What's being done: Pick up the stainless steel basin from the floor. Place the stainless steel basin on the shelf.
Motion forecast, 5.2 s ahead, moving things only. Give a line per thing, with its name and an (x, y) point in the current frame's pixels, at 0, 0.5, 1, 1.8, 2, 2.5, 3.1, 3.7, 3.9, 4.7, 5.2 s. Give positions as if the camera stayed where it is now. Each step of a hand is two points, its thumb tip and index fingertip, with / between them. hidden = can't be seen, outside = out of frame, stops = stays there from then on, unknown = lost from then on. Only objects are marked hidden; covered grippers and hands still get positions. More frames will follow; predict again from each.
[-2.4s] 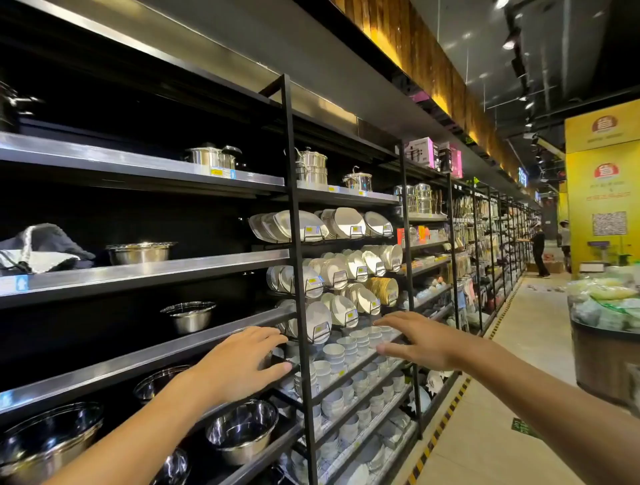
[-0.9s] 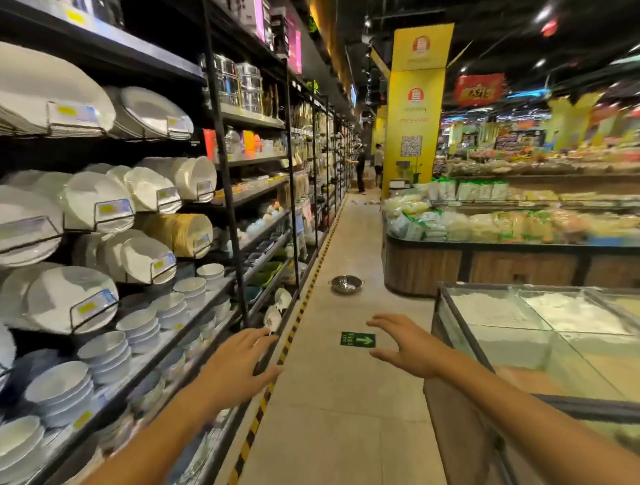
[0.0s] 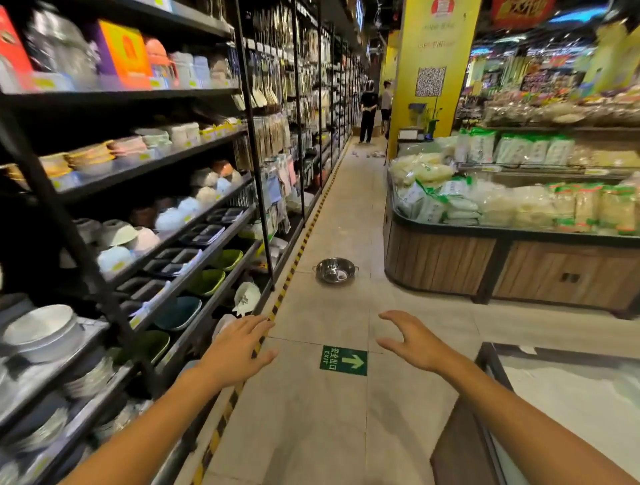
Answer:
divided stainless steel basin with two handles: (336, 271) (336, 271) (336, 271) (336, 271) (336, 271) (336, 271) (336, 263) (332, 195) (329, 181) (320, 177) (302, 191)
left hand: (278, 349)/(274, 319) (320, 253)/(317, 244) (325, 221)/(319, 218) (327, 202)/(322, 210) (327, 217)/(320, 227) (321, 267)/(314, 265) (321, 264)/(315, 259) (315, 193)/(309, 191) (311, 182)/(305, 177) (304, 180)/(295, 173) (301, 197)/(286, 194)
right hand: (377, 339)/(380, 316) (375, 254)/(379, 248) (367, 218)/(369, 217) (360, 214)/(363, 214) (357, 229)/(360, 229) (351, 266)/(358, 263) (351, 262)/(357, 260) (348, 194)/(354, 192) (347, 178)/(352, 174) (335, 172)/(335, 168) (307, 183)/(300, 177)

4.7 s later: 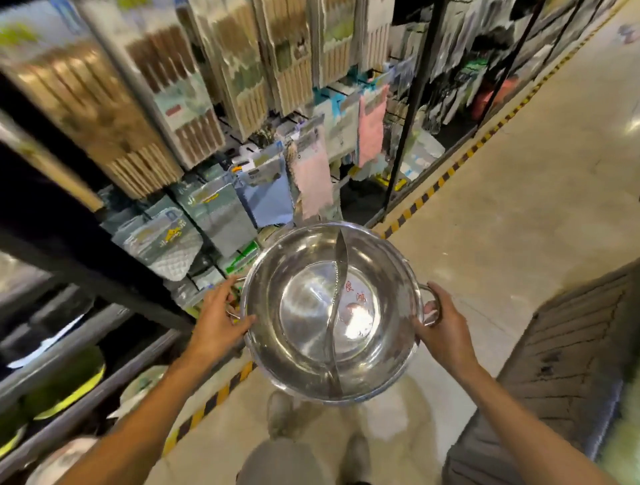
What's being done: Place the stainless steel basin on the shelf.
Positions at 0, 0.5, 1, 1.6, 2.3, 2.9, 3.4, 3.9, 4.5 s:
divided stainless steel basin with two handles: (332, 312) (142, 449) outside outside hidden hidden hidden hidden hidden
left hand: (257, 317)/(239, 275) outside outside unknown
right hand: (406, 316)/(425, 285) (217, 380)/(216, 332) outside outside unknown

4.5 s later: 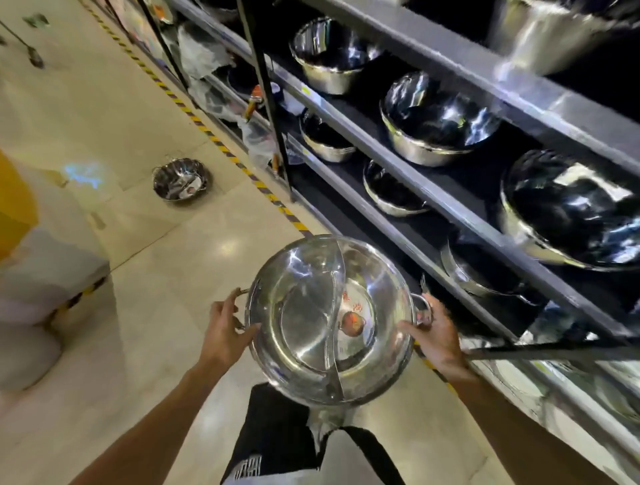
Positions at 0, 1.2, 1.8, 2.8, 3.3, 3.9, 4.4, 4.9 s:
divided stainless steel basin with two handles: (330, 320) (348, 268) (367, 241) (380, 240) (382, 238) (380, 241) (387, 237) (389, 237)
left hand: (261, 325)/(241, 289) (314, 258)/(310, 243) (336, 229)/(332, 213) (354, 224)/(348, 214) (357, 228)/(351, 215) (359, 250)/(355, 233) (369, 248)/(366, 230) (365, 245)/(364, 231)
right hand: (399, 323)/(419, 297) (386, 276)/(398, 267) (400, 248)/(413, 246) (407, 258)/(414, 257) (405, 258)/(418, 253) (385, 264)/(396, 263) (388, 262)/(403, 262) (385, 268)/(402, 261)

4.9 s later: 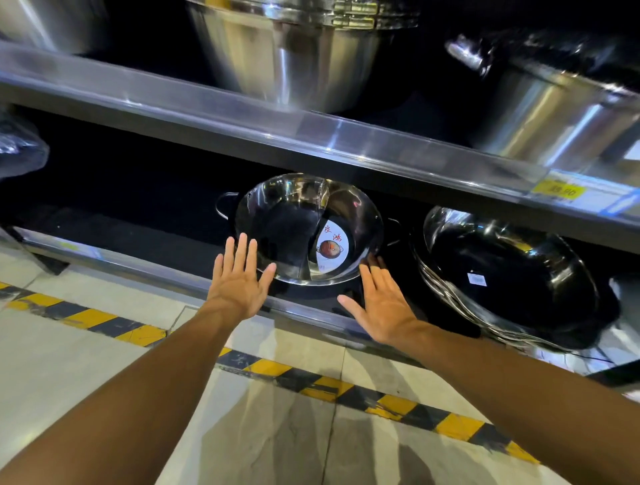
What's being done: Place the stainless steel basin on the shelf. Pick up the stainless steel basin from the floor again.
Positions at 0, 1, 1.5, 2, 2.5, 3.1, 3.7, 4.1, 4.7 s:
left hand: (268, 268)/(250, 239) (259, 267)/(245, 235) outside unknown
right hand: (341, 295)/(363, 263) (331, 283)/(340, 254) (99, 332)/(97, 289) unknown

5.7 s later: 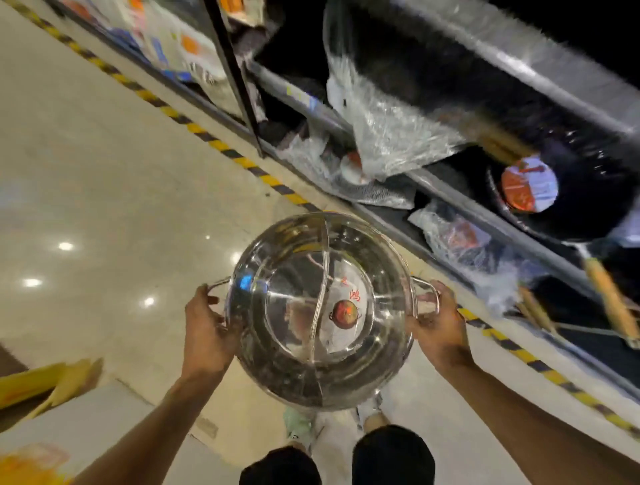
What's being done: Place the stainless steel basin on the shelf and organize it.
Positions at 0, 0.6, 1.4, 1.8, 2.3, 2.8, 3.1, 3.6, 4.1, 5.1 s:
divided stainless steel basin with two handles: (320, 311) outside outside outside outside outside (616, 411) (625, 379) (638, 364) (638, 342)
left hand: (249, 313)/(212, 286) (201, 438)/(138, 317) outside outside outside outside/(612, 459) (568, 405)/(561, 388) (584, 377)/(574, 369) (605, 365)/(589, 348) (592, 335)/(578, 321)
right hand: (402, 318)/(427, 287) outside unknown

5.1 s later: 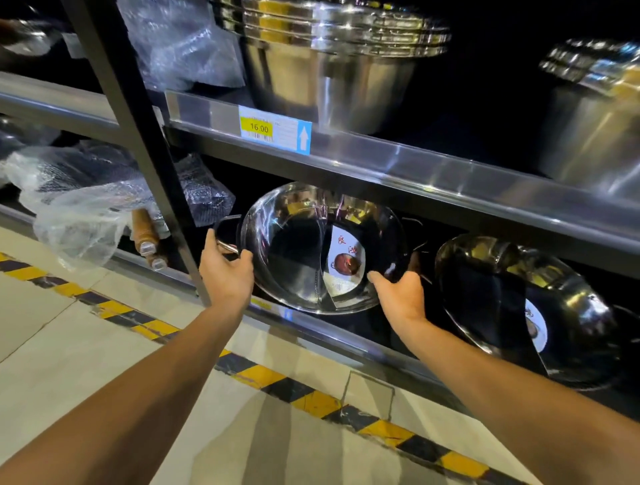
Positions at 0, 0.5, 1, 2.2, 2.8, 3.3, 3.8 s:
divided stainless steel basin with two handles: (323, 248) (315, 238) (315, 246) (315, 235) stops
left hand: (242, 250)/(208, 230) (261, 255)/(231, 232) (266, 270)/(241, 243) (302, 299)/(298, 266) (343, 300)/(338, 268) (349, 304)/(342, 270) (347, 300)/(345, 270)
right hand: (373, 277)/(391, 265) (359, 277)/(380, 261) (341, 277)/(367, 271) (344, 293)/(367, 272) (443, 338)/(458, 294) (446, 346)/(459, 308) (445, 342)/(460, 305)

